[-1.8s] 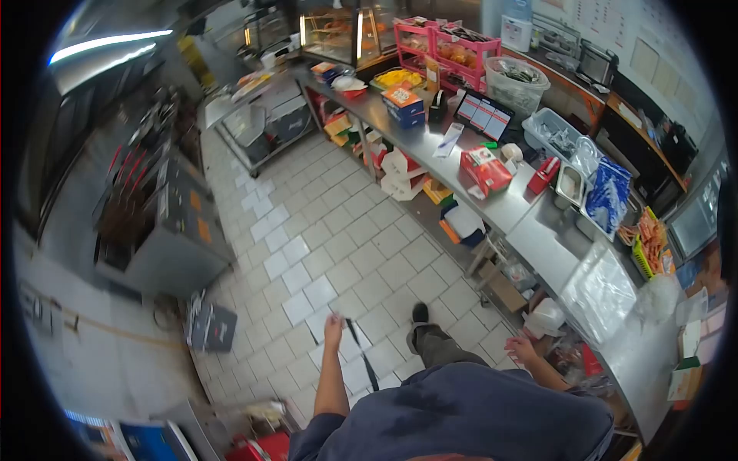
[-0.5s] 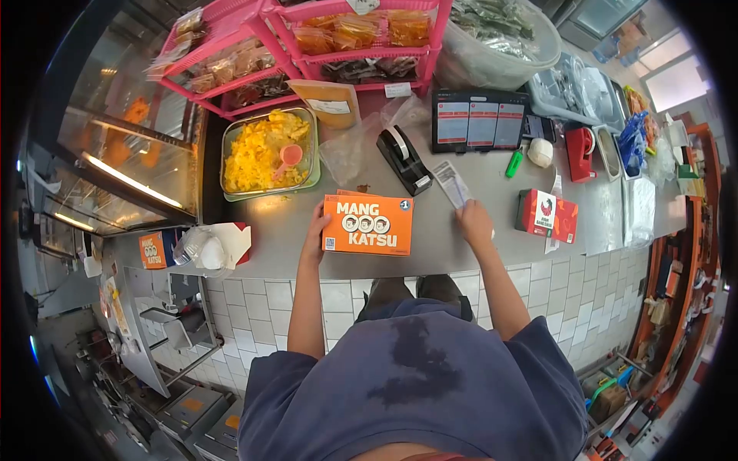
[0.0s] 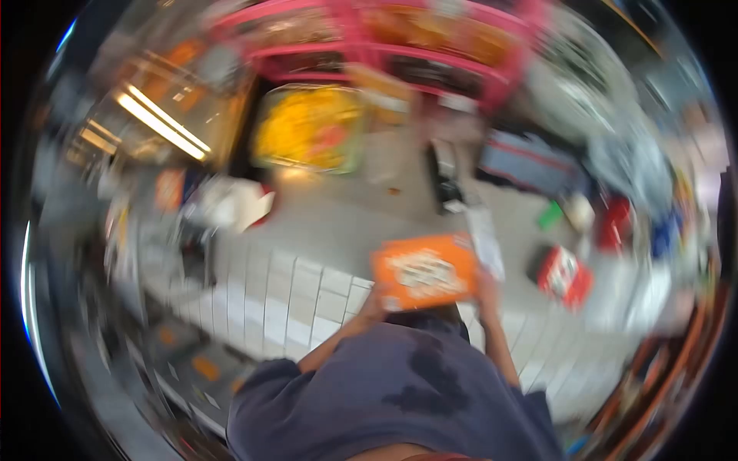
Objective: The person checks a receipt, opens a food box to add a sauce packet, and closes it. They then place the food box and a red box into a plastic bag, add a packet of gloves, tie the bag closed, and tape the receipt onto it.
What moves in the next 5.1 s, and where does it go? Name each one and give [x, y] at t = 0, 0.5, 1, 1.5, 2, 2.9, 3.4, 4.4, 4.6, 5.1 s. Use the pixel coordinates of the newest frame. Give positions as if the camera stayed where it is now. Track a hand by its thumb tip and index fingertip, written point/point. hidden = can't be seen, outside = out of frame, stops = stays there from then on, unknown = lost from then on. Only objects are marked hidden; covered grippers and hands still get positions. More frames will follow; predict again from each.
stack of orange Mang Katsu boxes: [424, 272] [500, 238] stops
orange Mang Katsu box: [171, 189] [171, 189] [171, 189] [171, 189] [171, 189] [189, 204] [190, 200] [189, 188] stops
white paper receipt: [484, 240] [490, 274] stops
open paper box with wrapped rice: [228, 204] [228, 204] [228, 202] [251, 206] [273, 195] [274, 188] stops
purple pen: hidden [569, 249] [274, 201] [308, 201] [315, 212] [210, 194] [213, 191] [187, 210] [135, 159] [66, 99]
left hand: [389, 281]/[401, 267] [330, 247]/[332, 239] [217, 205]/[216, 194] [242, 217]/[236, 209] [264, 207]/[255, 199] [176, 204]/[183, 197] [177, 202]/[184, 192] [175, 189]/[179, 186] [176, 190]/[181, 182] [171, 193]/[185, 179]
right hand: [473, 271]/[474, 261] [550, 239]/[549, 226] [253, 210]/[264, 207] [281, 207]/[304, 197] [289, 216]/[315, 205] [199, 209]/[217, 195] [203, 204]/[216, 204] [182, 214]/[186, 215] [133, 156]/[139, 162] [74, 107]/[75, 111]

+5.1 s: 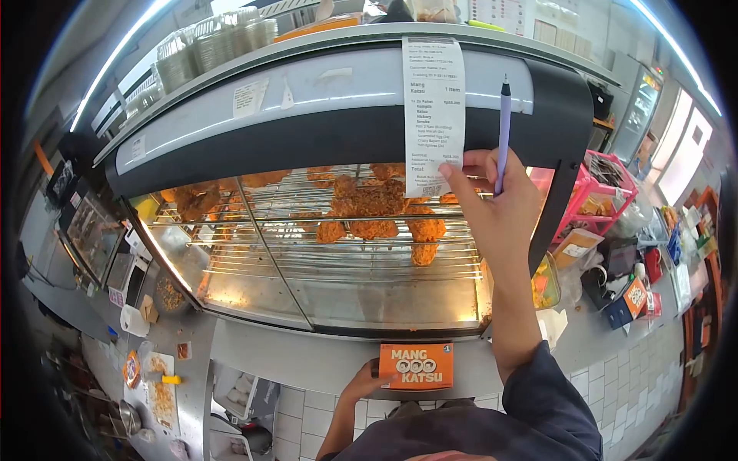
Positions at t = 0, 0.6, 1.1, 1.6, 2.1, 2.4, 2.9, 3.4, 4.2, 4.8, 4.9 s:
orange Mang Katsu box: [416, 365] [418, 365] [418, 365] [418, 365] [419, 368] [445, 390] [596, 357] [602, 324] [603, 326] [617, 317] [617, 317]
long printed order receipt: [434, 116] [407, 298] [414, 327] [418, 341] [424, 355] [456, 376] [603, 339] [611, 292] [601, 296] stops
purple pen: [503, 136] [482, 293] [487, 328] [471, 334] [450, 347] [475, 370] [615, 334] [617, 288] [615, 319] [638, 291] [634, 295]
left hand: [397, 373]/[382, 357] [406, 347]/[409, 309] [406, 313]/[417, 280] [392, 326]/[401, 313] [383, 363]/[389, 356] [413, 390]/[412, 380] [572, 373]/[565, 363] [591, 338]/[581, 318] [610, 314]/[599, 313] [613, 318]/[601, 296] [613, 334]/[608, 307]
right hand: [452, 165]/[480, 178] [444, 326]/[473, 324] [449, 361]/[473, 357] [446, 354]/[466, 351] [440, 364]/[458, 354] [470, 388]/[477, 379] [610, 348]/[609, 338] [614, 294]/[615, 295] [604, 335]/[607, 319] [631, 298]/[631, 294] [624, 316]/[630, 301]

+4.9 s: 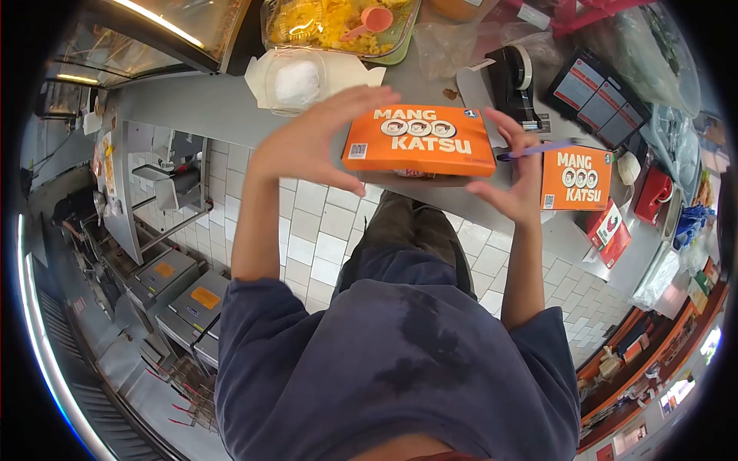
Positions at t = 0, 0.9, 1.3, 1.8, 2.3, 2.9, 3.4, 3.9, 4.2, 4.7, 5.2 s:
orange Mang Katsu box: [417, 141] [419, 140] [420, 139] [404, 133] [412, 144] [426, 142] [415, 148] [412, 153] [409, 154] [413, 152] [405, 197]
long printed order receipt: [475, 90] [474, 88] [478, 96] [549, 143] [558, 101] [491, 85] [437, 56] stops
purple pen: [536, 149] [491, 54] [467, 23] [683, 84] [635, 87] [588, 94] [512, 127] [520, 126] [491, 160] [495, 170] [499, 189]
left hand: [374, 168]/[397, 96] [439, 174]/[435, 151] [449, 169]/[443, 141] [438, 169]/[427, 137] [413, 152]/[412, 165] [412, 155]/[405, 147] [363, 137]/[360, 117] [344, 150]/[356, 140] [376, 180]/[365, 146] [368, 151]/[349, 133] [369, 221]/[370, 189]
right hand: [473, 165]/[514, 151] [482, 90]/[494, 85] [463, 67]/[482, 53] [637, 128]/[657, 83] [655, 100]/[663, 61] [525, 96]/[562, 87] [466, 134]/[490, 136] [475, 142]/[501, 138] [458, 186]/[489, 164] [459, 178]/[473, 154] [470, 196]/[486, 191]

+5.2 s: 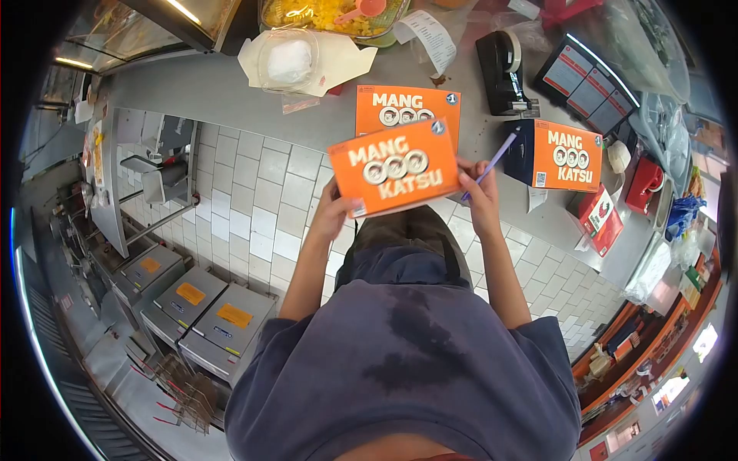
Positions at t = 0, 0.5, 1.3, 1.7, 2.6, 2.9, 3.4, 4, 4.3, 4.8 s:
orange Mang Katsu box: [394, 166] [297, 200] [429, 120] stops
orange Mang Katsu box: [408, 112] [402, 116] [406, 126] [412, 128] [410, 135] [409, 135] [408, 143] [407, 140] [403, 134] [400, 126]
purple pen: [490, 166] [396, 112] [412, 128] [493, 145] [501, 127] [505, 132] [502, 131] [485, 148] [464, 159] [457, 161]
left hand: [356, 198]/[358, 168] [272, 231]/[274, 206] [335, 148]/[330, 126] [376, 151]/[383, 117] [382, 129]/[401, 94] [352, 127]/[348, 110] [352, 151]/[342, 130] [389, 184]/[393, 148] [377, 171]/[389, 146] [377, 167]/[385, 140]
right hand: [460, 172]/[477, 169] [425, 148]/[425, 107] [426, 161]/[436, 123] [438, 166]/[472, 146] [509, 119]/[489, 134] [484, 133]/[490, 134] [477, 138]/[488, 136] [445, 178]/[480, 160] [441, 179]/[449, 135] [447, 158]/[438, 142]

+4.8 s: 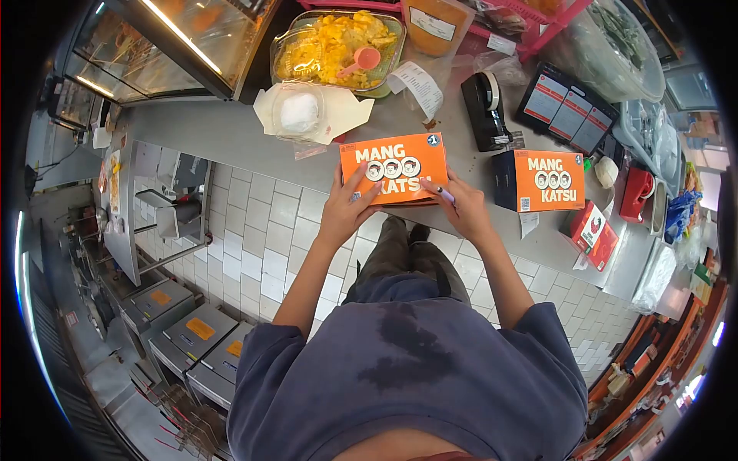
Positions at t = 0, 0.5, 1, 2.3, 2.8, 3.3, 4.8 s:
orange Mang Katsu box: [421, 161] [421, 161] [421, 161] [421, 161] [421, 161] hidden [389, 164]
orange Mang Katsu box: [394, 168] [394, 173] [368, 156] [368, 156] [368, 156] [377, 162] [445, 224]
purple pen: [445, 195] [474, 184] [445, 151] [419, 126] stops
left hand: [377, 205]/[382, 181] [349, 185]/[348, 169] [381, 218]/[380, 210] [462, 146]/[471, 147] [471, 198]/[470, 192] [361, 206]/[372, 156] [380, 189]/[416, 141]
right hand: [437, 193]/[427, 179] [447, 186]/[458, 182] [452, 170]/[457, 165] [468, 170]/[460, 178] [458, 201]/[449, 201] [381, 213]/[377, 222] [453, 234]/[460, 228]

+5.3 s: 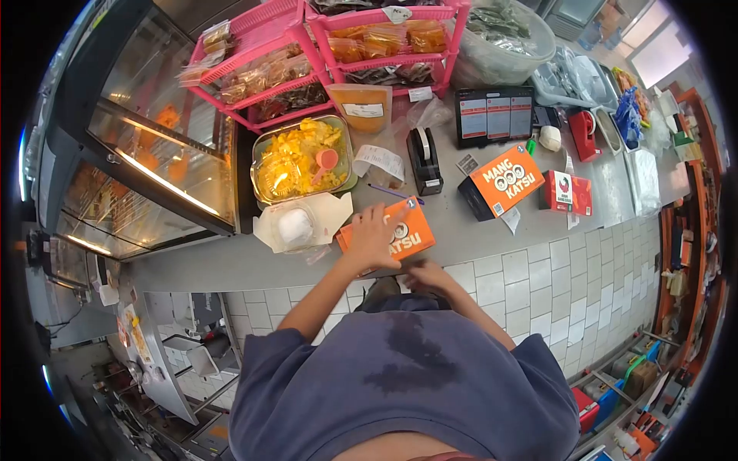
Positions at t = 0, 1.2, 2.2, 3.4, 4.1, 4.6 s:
orange Mang Katsu box: [389, 234] [381, 234] [383, 234] [365, 237] [379, 239] [379, 239]
long printed order receipt: [379, 163] [379, 163] [379, 163] [401, 281] [409, 265] [409, 265]
left hand: [395, 258]/[399, 202] [378, 263]/[376, 260] [358, 261]/[334, 239] [366, 270]/[332, 219] [488, 320]/[488, 289] [529, 278]/[517, 269]
right hand: [406, 266]/[407, 266] [428, 229]/[423, 231] [442, 235]/[465, 214] [404, 247]/[413, 247] [509, 277]/[517, 265] [647, 202]/[648, 197]

